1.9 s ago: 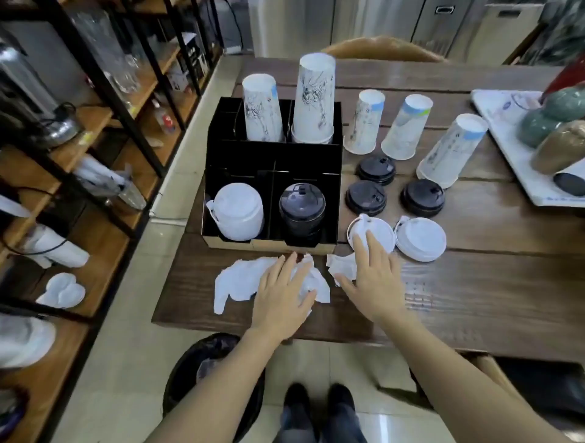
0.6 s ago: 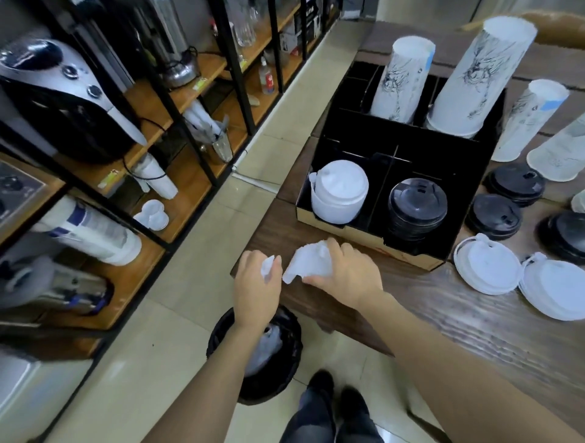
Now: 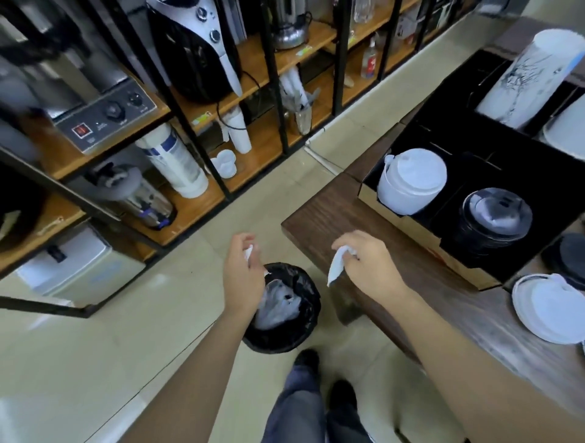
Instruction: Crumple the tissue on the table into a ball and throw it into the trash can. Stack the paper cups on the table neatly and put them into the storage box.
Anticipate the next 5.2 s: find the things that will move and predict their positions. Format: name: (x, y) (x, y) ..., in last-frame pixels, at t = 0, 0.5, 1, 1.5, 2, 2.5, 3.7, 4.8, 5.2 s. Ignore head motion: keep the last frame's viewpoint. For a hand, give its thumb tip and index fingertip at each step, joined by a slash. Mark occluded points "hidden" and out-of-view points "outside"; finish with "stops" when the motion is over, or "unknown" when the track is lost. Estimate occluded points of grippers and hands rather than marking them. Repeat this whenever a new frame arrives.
large white tissue: (249, 255) (216, 281) (257, 311) hidden hidden hidden hidden hidden hidden
small white tissue: (338, 263) (273, 293) (276, 296) (274, 315) (274, 315) hidden hidden hidden hidden
left hand: (255, 243)/(258, 237) (220, 263)/(209, 286) (259, 316)/(252, 310) (251, 303)/(236, 285) (212, 225)/(194, 194) (405, 172)/(388, 118) outside outside outside
right hand: (348, 253)/(331, 253) (267, 263)/(279, 281) (280, 304)/(280, 300) (251, 307)/(251, 270) (209, 233)/(216, 174) (419, 180)/(498, 88) outside outside outside

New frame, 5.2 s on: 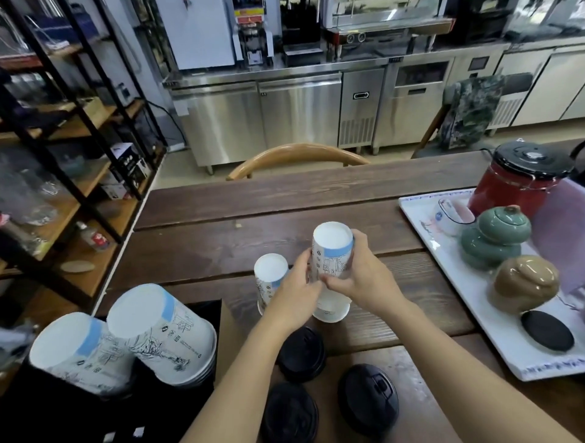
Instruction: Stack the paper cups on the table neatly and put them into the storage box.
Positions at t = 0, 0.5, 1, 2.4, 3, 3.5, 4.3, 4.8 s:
paper cup with blue band: (331, 258) (333, 281) (313, 209) (302, 224) outside outside (73, 352) (67, 356)
left hand: (325, 280)/(323, 246) (314, 264)/(325, 270) (272, 212)/(289, 209) (263, 231)/(282, 229) outside outside (23, 314)/(47, 314) (20, 324)/(37, 314)
right hand: (321, 276)/(341, 232) (323, 311)/(336, 269) (289, 253)/(308, 199) (290, 279)/(302, 222) outside/(19, 188) outside/(22, 275) (53, 368)/(55, 324) (52, 372)/(29, 301)

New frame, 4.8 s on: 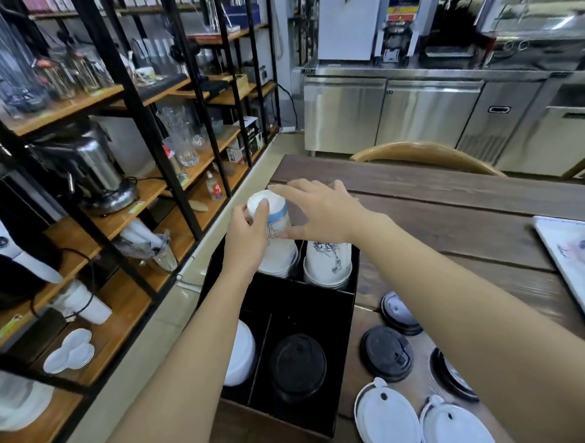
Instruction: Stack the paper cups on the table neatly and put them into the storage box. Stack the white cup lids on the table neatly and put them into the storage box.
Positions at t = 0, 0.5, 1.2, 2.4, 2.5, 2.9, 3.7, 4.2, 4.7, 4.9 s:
white cup lid: (388, 416) (388, 416) (377, 409) (456, 440) (457, 440) outside (395, 398) (253, 361) (220, 342) (220, 340)
left hand: (265, 197)/(261, 199) (431, 354)/(403, 296) outside/(369, 396) (447, 441)/(438, 424) outside/(441, 427) outside/(441, 431) (390, 397)/(369, 373) (231, 372)/(230, 365) (202, 351)/(197, 367) (204, 348)/(203, 358)
right hand: (277, 231)/(270, 186) (404, 312)/(427, 255) (384, 434)/(402, 393) (472, 423)/(470, 418) (472, 424)/(469, 428) (473, 431)/(474, 432) (425, 389)/(415, 385) (259, 328)/(263, 330) (223, 319)/(225, 317) (223, 315)/(224, 316)

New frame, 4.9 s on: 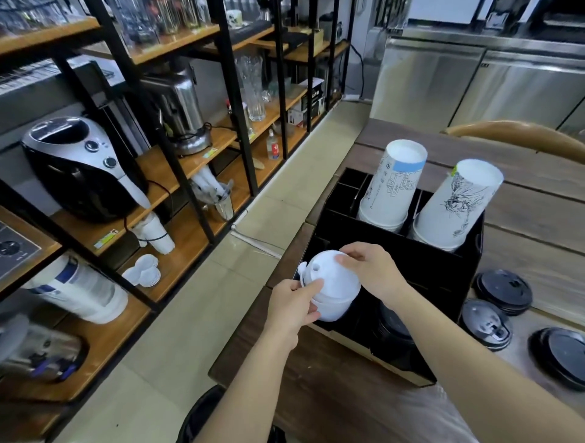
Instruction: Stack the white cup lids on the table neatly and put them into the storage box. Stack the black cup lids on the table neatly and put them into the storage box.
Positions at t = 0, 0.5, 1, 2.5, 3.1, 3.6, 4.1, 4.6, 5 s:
black cup lid: (485, 324) (485, 324) (485, 324) (485, 324) (488, 320) (489, 317) (573, 335) (568, 349) (560, 356)
left hand: (321, 279)/(316, 288) (313, 270)/(314, 283) (315, 272)/(315, 285) (363, 236)/(352, 225) (494, 324)/(463, 293) (509, 313)/(478, 296) (572, 328)/(551, 316) (566, 340)/(548, 330) (581, 349)/(550, 333)
right hand: (338, 254)/(335, 256) (340, 252)/(338, 254) (339, 257)/(343, 262) (412, 248)/(406, 248) (488, 333)/(512, 309) (489, 341)/(511, 287) (581, 364)/outside outside/(579, 317) (566, 387)/outside

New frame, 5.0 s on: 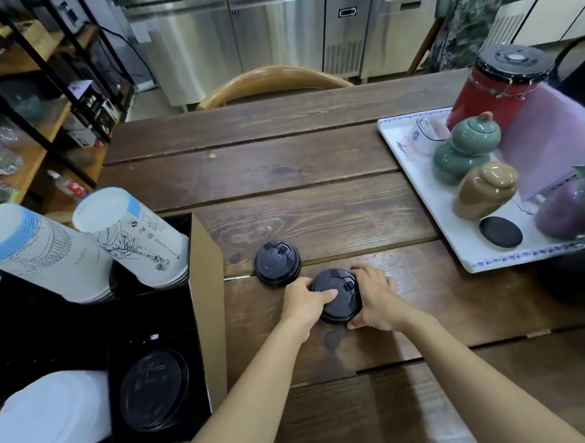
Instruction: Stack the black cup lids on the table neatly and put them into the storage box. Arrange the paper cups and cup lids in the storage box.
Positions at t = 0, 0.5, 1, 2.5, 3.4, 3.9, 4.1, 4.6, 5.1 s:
black cup lid: (335, 294) (322, 278) (277, 246) (264, 277) (121, 399) (128, 397) stops
left hand: (336, 288)/(321, 280) (321, 277)/(306, 270) (265, 238)/(260, 244) (252, 264)/(253, 265) (102, 393)/(116, 391) (109, 391)/(127, 395) (107, 391)/(118, 399) (47, 344)/(60, 322) (51, 233)/(76, 207)
right hand: (342, 324)/(347, 268) (332, 306)/(321, 256) (279, 255)/(288, 237) (281, 296)/(275, 249) (144, 380)/(149, 364) (138, 378)/(145, 366) (139, 377)/(156, 361) (164, 319)/(176, 319) (151, 278)/(149, 202)

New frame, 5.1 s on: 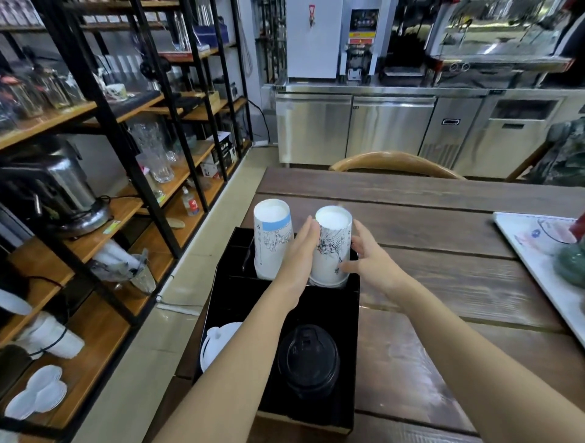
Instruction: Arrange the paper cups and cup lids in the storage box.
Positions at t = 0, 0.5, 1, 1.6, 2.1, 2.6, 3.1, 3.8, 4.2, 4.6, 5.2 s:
left hand: (319, 221)/(316, 211) (327, 219)/(323, 210) (279, 205)/(286, 208) (252, 217)/(270, 216) (245, 236)/(248, 228) (296, 318)/(289, 302) (301, 339)/(297, 326) (309, 344)/(301, 325) (306, 337)/(295, 316) (309, 339)/(301, 319) (241, 318)/(235, 300)
right hand: (338, 274)/(343, 222) (338, 273)/(334, 223) (340, 250)/(335, 231) (277, 281)/(284, 222) (314, 264)/(311, 249) (310, 339)/(321, 328) (320, 339)/(325, 342) (326, 344)/(329, 348) (324, 337)/(330, 347) (325, 337)/(328, 343) (305, 317)/(301, 303)

